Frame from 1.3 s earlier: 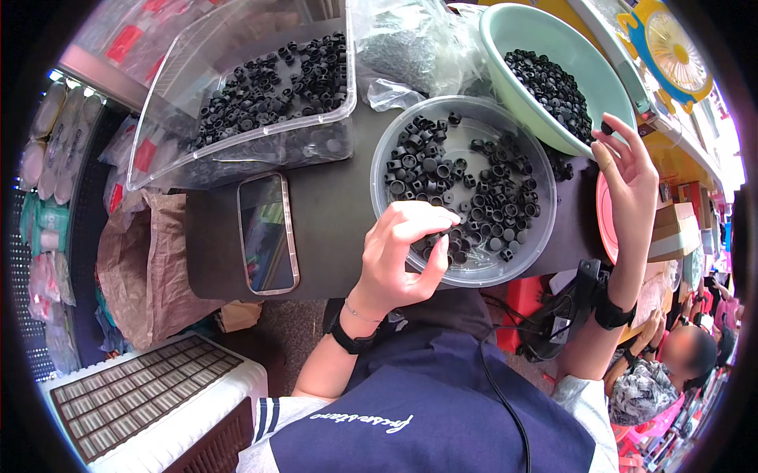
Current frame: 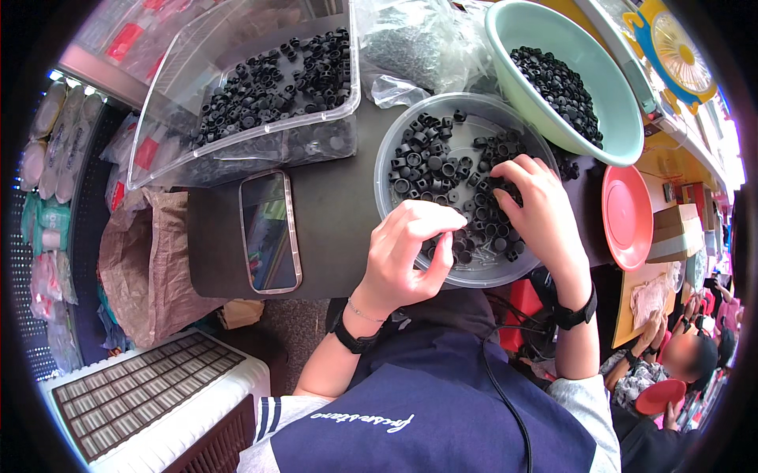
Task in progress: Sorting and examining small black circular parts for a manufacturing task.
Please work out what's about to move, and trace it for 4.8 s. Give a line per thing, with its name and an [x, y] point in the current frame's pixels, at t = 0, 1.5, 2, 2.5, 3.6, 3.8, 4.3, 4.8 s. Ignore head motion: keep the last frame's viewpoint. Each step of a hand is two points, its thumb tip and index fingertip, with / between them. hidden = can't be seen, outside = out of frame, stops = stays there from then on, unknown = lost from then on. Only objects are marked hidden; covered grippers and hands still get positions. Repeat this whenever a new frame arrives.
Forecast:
small black plastic cap: hidden hidden [456, 214] hidden [450, 227] [449, 227] [463, 240] [463, 232]
left hand: [442, 228]/[448, 222] [446, 223]/[448, 215] [456, 223]/[452, 201] [467, 242]/[475, 231] [457, 238]/[435, 222] [457, 239]/[433, 222] [463, 246]/[456, 228] [462, 245]/[454, 228]
right hand: [501, 192]/[499, 176] [488, 187]/[490, 175] [464, 208]/[452, 195] [485, 183]/[426, 192] [463, 233]/[454, 213] [465, 236]/[453, 217] [471, 246]/[469, 228] [473, 240]/[463, 221]

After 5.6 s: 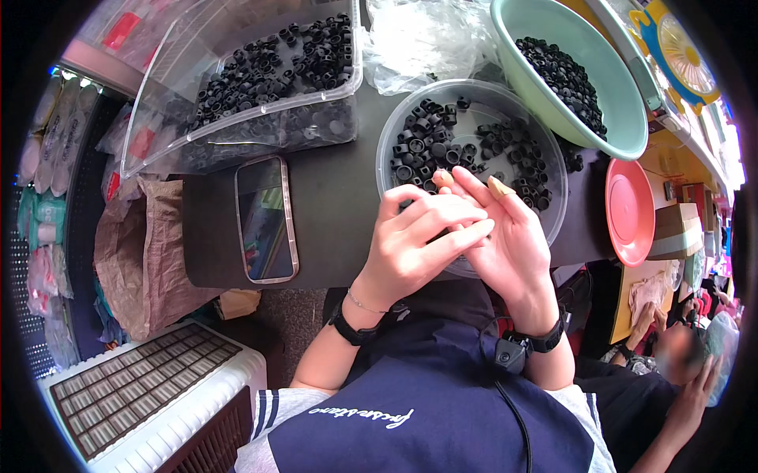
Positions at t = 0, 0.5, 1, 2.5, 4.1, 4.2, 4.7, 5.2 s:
left hand: [466, 237]/[481, 225] [465, 230]/[455, 207] [466, 224]/[455, 205] [464, 223]/[470, 207] [467, 224]/[471, 206] [467, 225]/[471, 207] [469, 228]/[468, 212] [467, 229]/[468, 217]
right hand: [501, 179]/[453, 170] [511, 192]/[474, 177] [586, 175]/[583, 166] [484, 218]/[483, 206] [497, 229]/[499, 210] [495, 229]/[498, 213] [490, 228]/[499, 212] [488, 228]/[496, 211]

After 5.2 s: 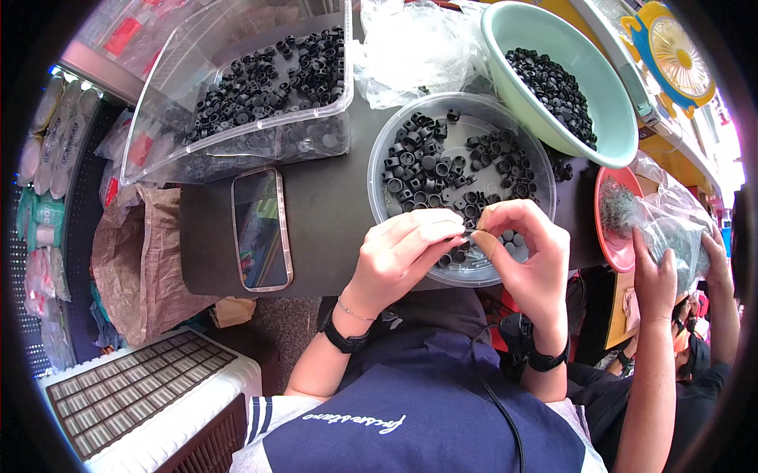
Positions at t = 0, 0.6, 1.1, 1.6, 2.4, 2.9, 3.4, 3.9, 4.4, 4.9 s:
small black plastic cap: hidden [460, 232] [457, 229] [460, 226] [463, 232] [461, 230] [472, 217] hidden hidden hidden
left hand: [457, 239]/[458, 227] [455, 239]/[449, 229] [457, 238]/[456, 222] [458, 237]/[445, 209] [456, 241]/[438, 219] [455, 238]/[439, 222] [459, 236]/[437, 215] [429, 214]/[419, 194] [432, 215]/[427, 196] [439, 216]/[432, 200]
right hand: [478, 237]/[486, 221] [473, 248]/[467, 234] [473, 243]/[478, 207] [468, 240]/[475, 226] [472, 239]/[468, 222] [467, 237]/[468, 221] [491, 216]/[499, 210] [550, 143]/[552, 110] [473, 196]/[465, 175] [474, 194]/[468, 184]

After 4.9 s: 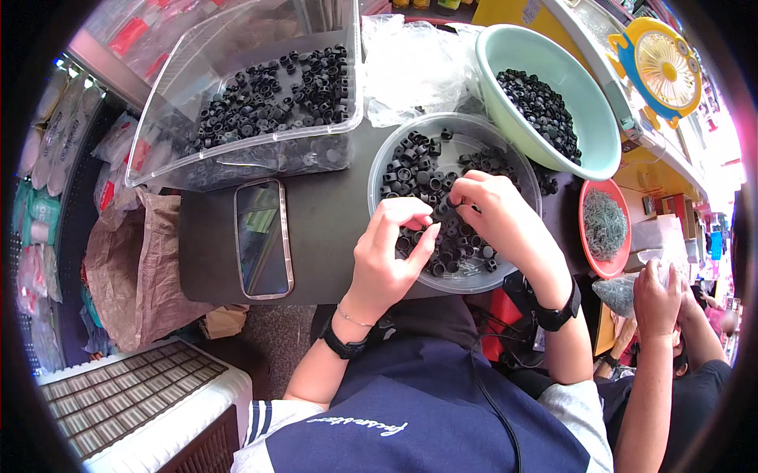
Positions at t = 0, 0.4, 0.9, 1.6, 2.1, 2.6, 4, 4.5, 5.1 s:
small black plastic cap: hidden [447, 234] [462, 241] [455, 242] [435, 248] [431, 251] [439, 252] [439, 249] [445, 239]
left hand: [432, 227]/[426, 212] [450, 249]/[446, 222] [454, 257]/[454, 235] [451, 253]/[451, 237] [447, 254]/[430, 248] [447, 257]/[424, 251] [452, 258]/[430, 257] [451, 255]/[433, 252] [445, 243]/[448, 226]
right hand: [464, 207]/[458, 199] [458, 239]/[461, 225] [462, 253]/[464, 237] [482, 265]/[483, 256] [473, 250]/[475, 239] [454, 253]/[463, 236] [465, 258]/[469, 241] [462, 255]/[466, 227] [466, 249]/[470, 222]

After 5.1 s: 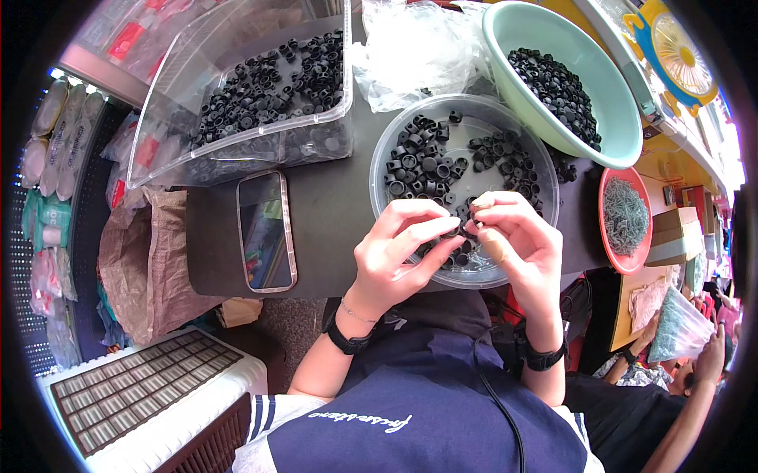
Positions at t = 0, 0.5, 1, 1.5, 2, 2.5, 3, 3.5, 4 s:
small black plastic cap: [451, 231] [453, 226] [459, 232] [462, 237] [464, 246] [589, 113] hidden hidden hidden
left hand: [452, 235]/[454, 217] [452, 241]/[432, 214] [455, 243]/[433, 223] [460, 247]/[439, 230] [463, 254]/[443, 232] [425, 217]/[414, 201] [410, 208]/[400, 187] unknown
right hand: [474, 242]/[479, 213] [465, 240]/[462, 222] [469, 240]/[468, 219] [470, 242]/[468, 228] [469, 251]/[489, 245] [584, 128]/[586, 104] [474, 217]/[470, 199] [453, 210]/[454, 198] [461, 221]/[459, 206]

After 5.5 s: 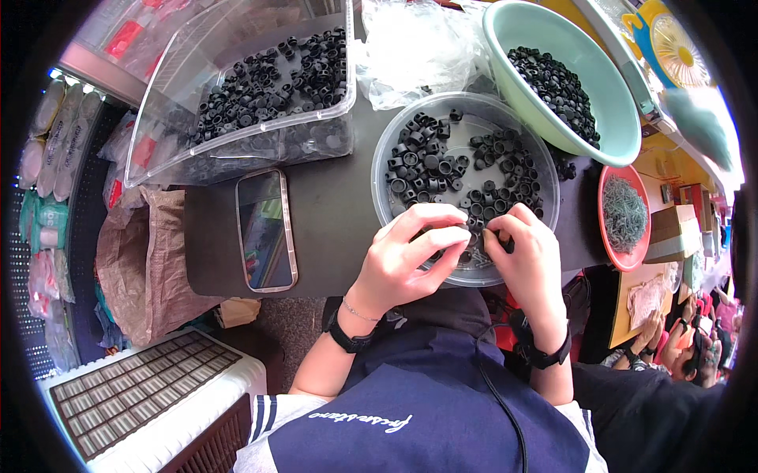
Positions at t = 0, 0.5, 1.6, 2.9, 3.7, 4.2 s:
left hand: [458, 242]/[463, 232] [454, 242]/[464, 235] [458, 236]/[461, 214] [460, 234]/[454, 217] stops
right hand: [488, 238]/[494, 234] [486, 229]/[490, 223] [481, 242]/[485, 232] [472, 239]/[478, 221] [469, 241]/[474, 226] [465, 244]/[471, 224]

